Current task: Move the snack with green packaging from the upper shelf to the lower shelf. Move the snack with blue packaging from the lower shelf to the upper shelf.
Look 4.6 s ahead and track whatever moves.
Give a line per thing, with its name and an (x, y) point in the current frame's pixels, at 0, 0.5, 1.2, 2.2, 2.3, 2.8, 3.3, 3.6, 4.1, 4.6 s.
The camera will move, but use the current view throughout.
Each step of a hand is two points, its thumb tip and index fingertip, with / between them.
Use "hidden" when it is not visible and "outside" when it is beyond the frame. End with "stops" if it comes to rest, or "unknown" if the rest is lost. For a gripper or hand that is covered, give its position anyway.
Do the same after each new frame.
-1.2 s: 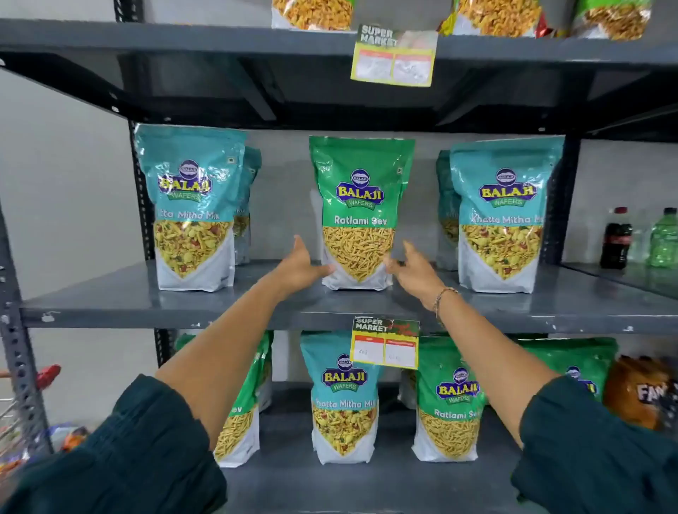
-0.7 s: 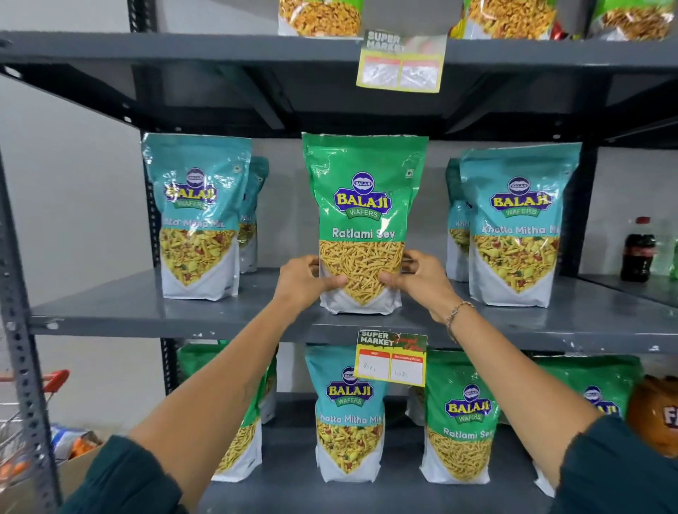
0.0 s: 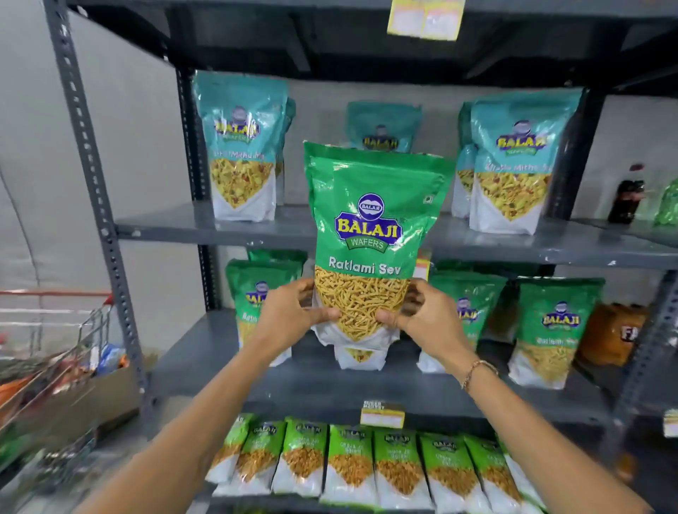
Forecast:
green Balaji Ratlami Sev pouch: (367, 250) (310, 331) (298, 324) stops
blue Balaji Khatta Mitha Mix pouch: (360, 355) (360, 355) (360, 355) (377, 329) (386, 334) (409, 346) (410, 204) (403, 137) (384, 156) (379, 163)
left hand: (342, 316)/(329, 287) (297, 379)/(275, 363) (288, 363)/(263, 346) (358, 357)/(354, 344) (363, 362)/(359, 350) (375, 395)/(364, 376) (371, 273)/(356, 248) (368, 203)/(353, 195) (363, 200)/(353, 195) (361, 200)/(347, 193)
right hand: (374, 316)/(390, 288) (317, 378)/(333, 356) (310, 368)/(321, 346) (382, 371)/(398, 364) (388, 379)/(404, 373) (411, 415)/(432, 397) (420, 285)/(440, 271) (410, 209)/(428, 197) (393, 205)/(404, 196) (390, 206)/(400, 198)

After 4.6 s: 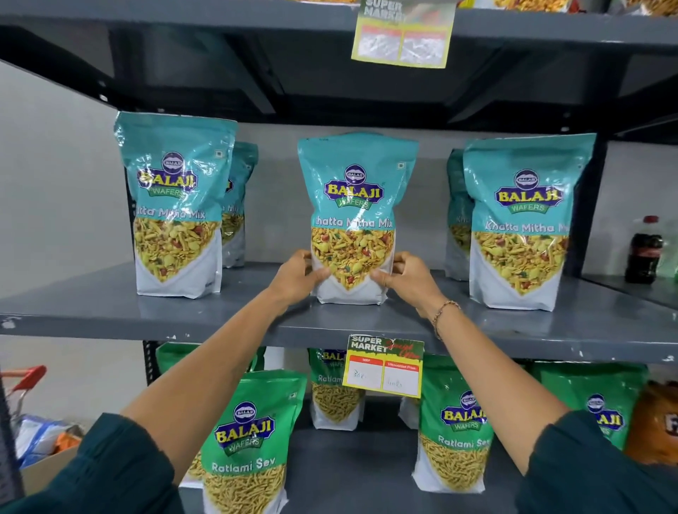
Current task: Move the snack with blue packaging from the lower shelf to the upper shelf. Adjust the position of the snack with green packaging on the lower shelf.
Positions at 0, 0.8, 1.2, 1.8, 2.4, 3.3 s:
green Balaji Ratlami Sev pouch: (246, 448) (246, 448) (246, 448) (246, 448) (299, 426) (337, 411)
blue Balaji Khatta Mitha Mix pouch: (354, 219) (355, 219) (353, 286) stops
left hand: (331, 268)/(314, 256) (323, 256)/(308, 245) (292, 332)/(300, 340) outside/(184, 473) (280, 500)/(258, 479) (323, 479)/(304, 453)
right hand: (367, 275)/(381, 263) (381, 270)/(393, 265) (341, 333)/(337, 334) outside/(295, 494) (320, 493)/(328, 473) (357, 474)/(362, 456)

